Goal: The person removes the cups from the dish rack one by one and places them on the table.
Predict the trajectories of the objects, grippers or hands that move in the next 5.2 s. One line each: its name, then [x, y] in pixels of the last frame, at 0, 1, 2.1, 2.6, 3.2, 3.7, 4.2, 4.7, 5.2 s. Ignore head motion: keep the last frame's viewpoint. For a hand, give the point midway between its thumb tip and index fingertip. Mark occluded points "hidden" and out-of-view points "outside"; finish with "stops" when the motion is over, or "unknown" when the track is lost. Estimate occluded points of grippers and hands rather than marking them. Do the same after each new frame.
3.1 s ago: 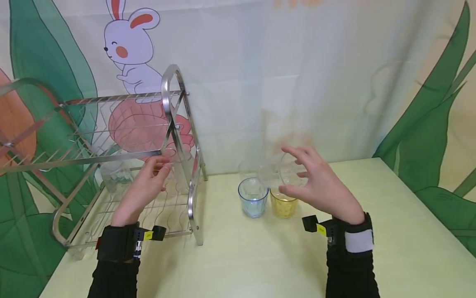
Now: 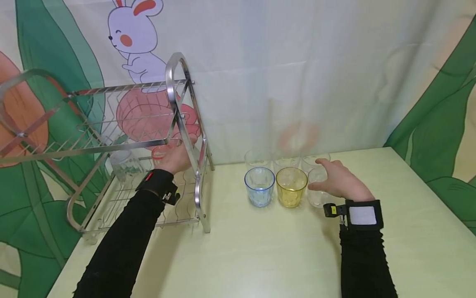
frosted textured glass: [187, 161] [186, 164] [181, 171] [173, 175] [171, 179] [168, 179] [166, 175] [179, 180] [195, 182]
left hand: [196, 149] [190, 151] [182, 160] [171, 162] [161, 166] [159, 167] [155, 168] [166, 168] [180, 168]
right hand: [298, 171] [296, 163] [289, 162] [285, 163] [273, 166] [269, 166] [254, 168] [232, 176] [217, 182]

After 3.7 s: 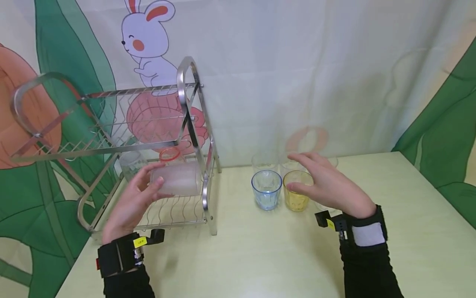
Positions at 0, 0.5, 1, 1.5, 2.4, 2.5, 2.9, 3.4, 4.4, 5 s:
frosted textured glass: [176, 180] [175, 176] [187, 182] [203, 184] [227, 184] [227, 184] [232, 183] [236, 183] [259, 193] [265, 205]
left hand: [168, 168] [164, 169] [175, 169] [189, 169] [211, 170] [211, 170] [215, 169] [217, 171] [202, 173] [190, 167]
right hand: [277, 168] [262, 170] [241, 178] [226, 183] [228, 183] [228, 183] [232, 182] [234, 181] [249, 186] [252, 194]

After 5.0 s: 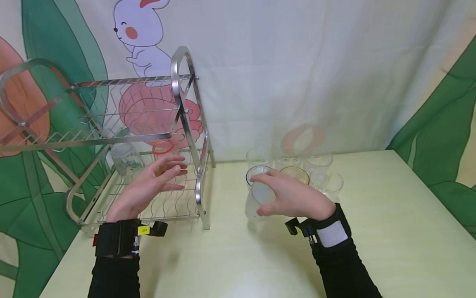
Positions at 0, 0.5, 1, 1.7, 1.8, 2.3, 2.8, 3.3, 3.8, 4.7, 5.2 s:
frosted textured glass: [260, 201] [264, 208] [259, 210] stops
pink glass with red rim: [165, 154] [165, 154] [165, 158] [169, 156] [170, 156] [170, 155] [170, 156] [171, 158] [171, 163] [163, 172] [166, 177]
left hand: [184, 161] [183, 154] [181, 145] [183, 144] [183, 145] [183, 146] [179, 144] [177, 146] [175, 148] [158, 156] [158, 164]
right hand: [247, 189] [250, 196] [247, 197] [247, 198] [247, 199] [246, 200] [245, 199] [245, 195] [244, 191] [241, 185] [244, 177]

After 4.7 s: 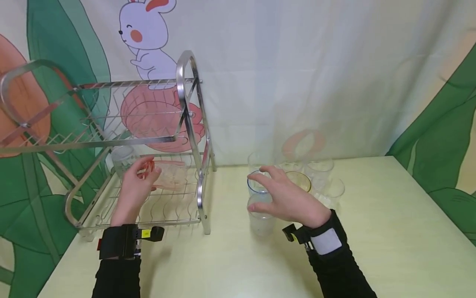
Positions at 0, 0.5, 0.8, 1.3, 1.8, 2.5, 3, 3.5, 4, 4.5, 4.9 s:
pink glass with red rim: [166, 175] [168, 180] [172, 180] [176, 185] [175, 183] [200, 187] [213, 189] [224, 190] [225, 189] [229, 190] [235, 191]
left hand: [160, 159] [159, 166] [159, 168] [162, 170] [159, 171] [181, 171] [196, 171] [204, 171] [206, 171] [208, 172] [211, 175]
right hand: [243, 188] [246, 181] [243, 180] [237, 182] [232, 184] [224, 187] [218, 189] [219, 187] [221, 187] [224, 188] [229, 189]

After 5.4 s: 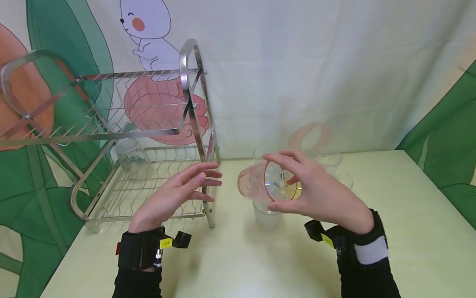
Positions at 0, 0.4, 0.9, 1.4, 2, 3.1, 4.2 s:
pink glass with red rim: [266, 181] [292, 178] [305, 179] [314, 183] [306, 203] [300, 212] [299, 214]
left hand: [210, 170] [199, 170] [180, 164] [169, 159] [154, 149] [142, 148] [146, 151]
right hand: [258, 179] [279, 172] [289, 170] [297, 175] [287, 189] [282, 197] [283, 201]

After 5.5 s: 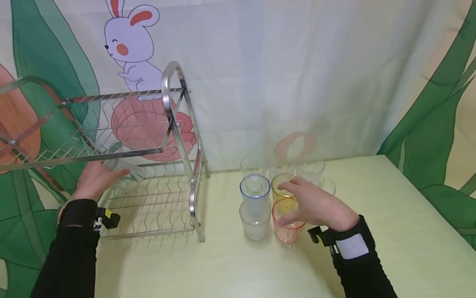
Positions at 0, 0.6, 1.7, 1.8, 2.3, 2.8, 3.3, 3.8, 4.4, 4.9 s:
clear ridged tumbler: [123, 171] [130, 180] [157, 192] [160, 194] [171, 200] [186, 198] [211, 194] [225, 188] [239, 186] [245, 181]
left hand: [127, 163] [123, 167] [144, 178] [150, 179] [160, 181] [173, 183] [194, 182] [205, 178] [219, 176] [226, 173]
right hand: [268, 200] [266, 200] [254, 191] [254, 190] [244, 192] [242, 191] [240, 189] [240, 190] [244, 182] [247, 176]

